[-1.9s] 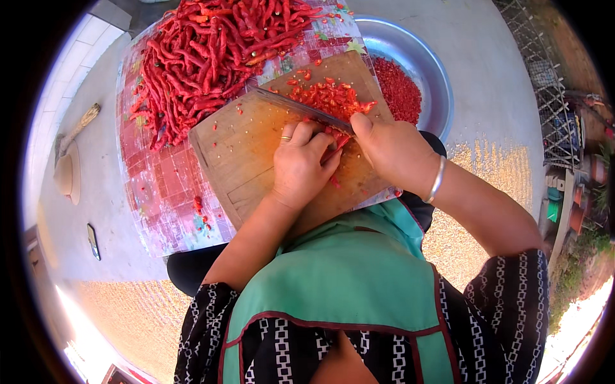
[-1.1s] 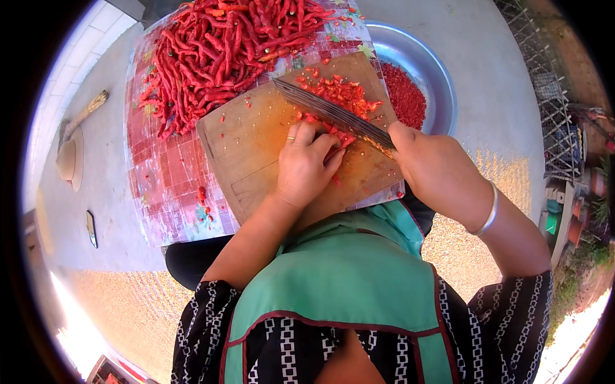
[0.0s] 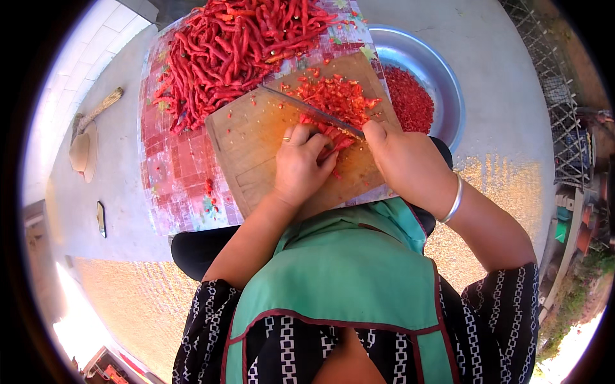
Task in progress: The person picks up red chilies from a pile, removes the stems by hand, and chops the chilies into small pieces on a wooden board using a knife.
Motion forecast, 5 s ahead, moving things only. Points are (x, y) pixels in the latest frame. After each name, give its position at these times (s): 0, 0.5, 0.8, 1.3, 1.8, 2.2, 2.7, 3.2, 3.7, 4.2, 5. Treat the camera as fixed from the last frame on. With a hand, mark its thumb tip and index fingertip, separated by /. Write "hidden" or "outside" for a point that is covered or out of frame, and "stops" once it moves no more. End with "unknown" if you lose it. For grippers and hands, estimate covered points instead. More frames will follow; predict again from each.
cleaver with striped blade: (320, 113) (324, 106) (322, 126) (310, 119) (417, 76) (339, 116) (344, 130) (333, 113) (327, 116) (326, 122) (308, 116)
heap of chopped red chili pieces: (336, 97) (336, 97) (336, 97) (336, 97) (402, 107) hidden hidden hidden hidden hidden hidden
right hand: (380, 149)/(382, 141) (374, 144)/(377, 135) (382, 156)/(382, 147) (364, 152)/(365, 140) (426, 111)/(434, 106) (388, 148)/(391, 141) (404, 168)/(404, 158) (395, 150)/(395, 140) (388, 153)/(389, 143) (387, 155)/(385, 144) (358, 140)/(358, 134)

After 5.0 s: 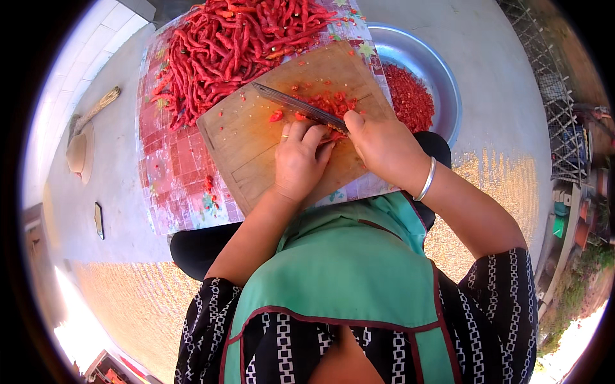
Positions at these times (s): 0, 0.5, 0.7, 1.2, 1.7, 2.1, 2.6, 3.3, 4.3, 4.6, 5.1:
cleaver with striped blade: (308, 109) (309, 105) (317, 120) (314, 113) (319, 116) (311, 105) (289, 113) (287, 117) (294, 126) (292, 116) (295, 114)
small bunch of partly cut red chilies: (324, 131) (320, 131) (319, 133) (316, 132) (316, 136) (315, 136) (310, 138) (306, 141) (311, 143) stops
left hand: (331, 145)/(325, 133) (326, 149)/(320, 139) (324, 146)/(319, 139) (324, 146)/(318, 140) (324, 149)/(318, 142) (323, 150)/(320, 143) (319, 156)/(317, 146) (313, 150)/(296, 130) (317, 154)/(308, 147) stops
right hand: (358, 133)/(359, 127) (361, 133)/(362, 126) (383, 153)/(382, 143) (374, 147)/(374, 136) (376, 149)/(376, 139) (363, 141)/(364, 131) (340, 138)/(341, 131) (338, 138)/(339, 133) (353, 155)/(353, 146) (344, 142)/(344, 133) (346, 145)/(345, 136)

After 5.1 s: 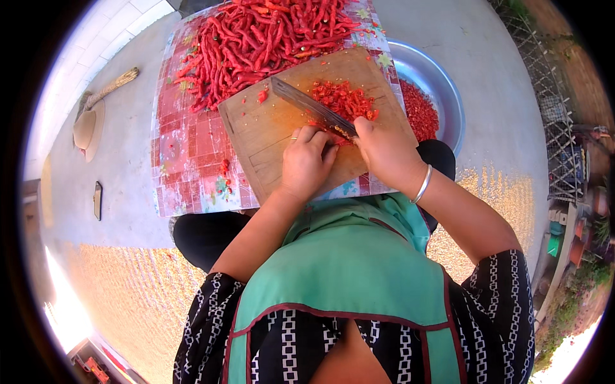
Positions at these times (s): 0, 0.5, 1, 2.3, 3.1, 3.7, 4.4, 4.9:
cleaver with striped blade: (318, 109) (318, 103) (316, 105) (306, 121) (300, 136) (376, 94) (314, 119) (280, 123)
small bunch of partly cut red chilies: (331, 140) (328, 143) (324, 143) (314, 150) (308, 159) hidden hidden hidden
heap of chopped red chili pieces: (344, 101) (344, 101) (344, 101) (344, 101) (344, 101) (399, 126) hidden hidden
bunch of whole red chilies: hidden hidden hidden hidden hidden hidden (195, 76) (199, 64)
left hand: (334, 147)/(328, 142) (331, 151)/(328, 144) (329, 157)/(325, 150) (320, 161)/(316, 156) (311, 163)/(310, 158) (270, 146)/(265, 141) (185, 118)/(182, 115) (163, 121)/(164, 119)
right hand: (362, 143)/(362, 134) (362, 137)/(363, 130) (359, 141)/(360, 135) (344, 153)/(351, 144) (342, 160)/(348, 153) (394, 117)/(395, 112) (366, 127)/(351, 116) (221, 61)/(227, 35)

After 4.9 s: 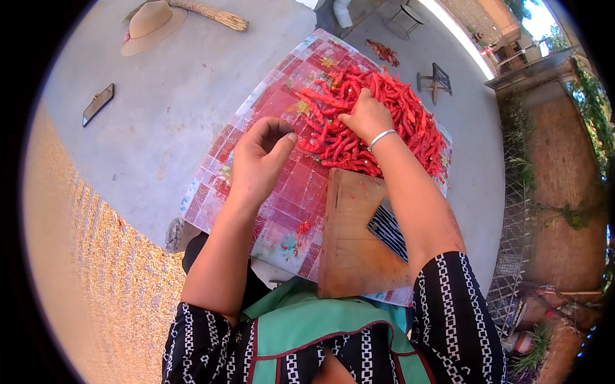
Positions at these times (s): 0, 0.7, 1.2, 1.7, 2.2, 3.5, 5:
bunch of whole red chilies: (334, 103) (319, 102) (321, 147) (325, 162) (304, 160) (305, 170) (267, 141)
left hand: (291, 134)/(288, 131) (253, 134)/(253, 130) (325, 138)/(324, 118) (325, 132)/(333, 129) (329, 135)/(330, 126) (323, 135)/(330, 130) (278, 113)/(277, 111)
right hand: (344, 116)/(365, 98) (319, 114)/(334, 99) (316, 144)/(311, 139) (322, 167)/(317, 166) (341, 134)/(339, 135) (366, 95)/(354, 96) (290, 122)/(298, 119)

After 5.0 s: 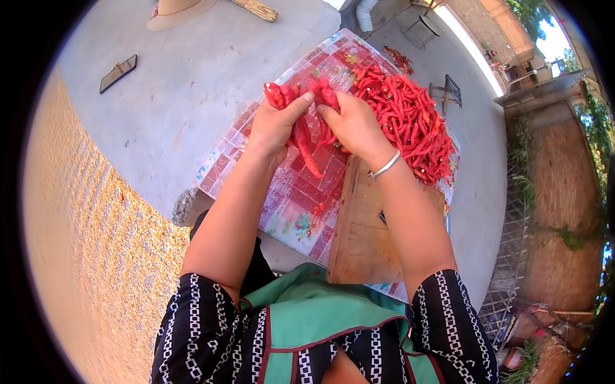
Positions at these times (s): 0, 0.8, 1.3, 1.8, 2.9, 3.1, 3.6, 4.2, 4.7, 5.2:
bunch of whole red chilies: (296, 120) (271, 102) (271, 102) (276, 102) (305, 124) (285, 119) (272, 103) (296, 117) (295, 114) (288, 107)
left hand: (309, 95)/(307, 95) (270, 73)/(277, 81) (274, 76)/(278, 80) (283, 76)/(284, 81) (329, 107)/(329, 102) (295, 94)/(303, 93) (286, 81)/(281, 82) (316, 104)/(315, 94) (309, 97)/(314, 90) (302, 91)/(302, 84)
right hand: (318, 107)/(325, 106) (348, 107)/(344, 101) (346, 113)/(348, 107) (350, 126)/(352, 117) (319, 126)/(319, 110) (312, 148)/(303, 112) (351, 137)/(347, 126) (340, 109)/(338, 102) (360, 130)/(354, 108) (368, 127)/(371, 111)

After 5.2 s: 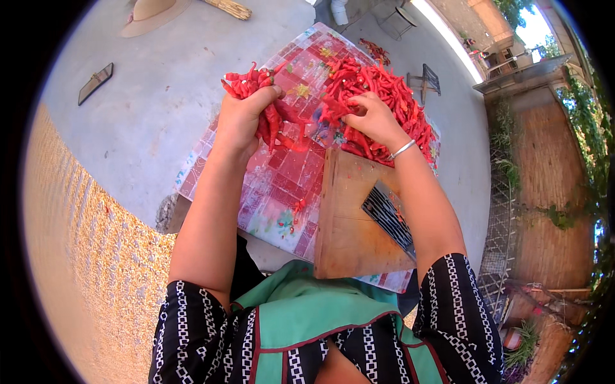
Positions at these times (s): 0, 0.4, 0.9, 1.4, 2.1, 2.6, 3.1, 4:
bunch of whole red chilies: (261, 105) (291, 121) (295, 124) (299, 127) (293, 126) (262, 109) (242, 107) (296, 129)
left hand: (274, 87)/(274, 80) (309, 107)/(307, 96) (309, 112)/(313, 99) (316, 118)/(321, 106) (307, 114)/(310, 100) (272, 91)/(273, 83) (256, 88)/(257, 82) (313, 120)/(316, 106)
right hand: (344, 119)/(347, 102) (318, 124)/(320, 110) (321, 114)/(318, 110) (320, 96)/(313, 97) (323, 121)/(329, 120) (318, 101)/(319, 81) (319, 131)/(324, 122) (321, 115)/(321, 101)

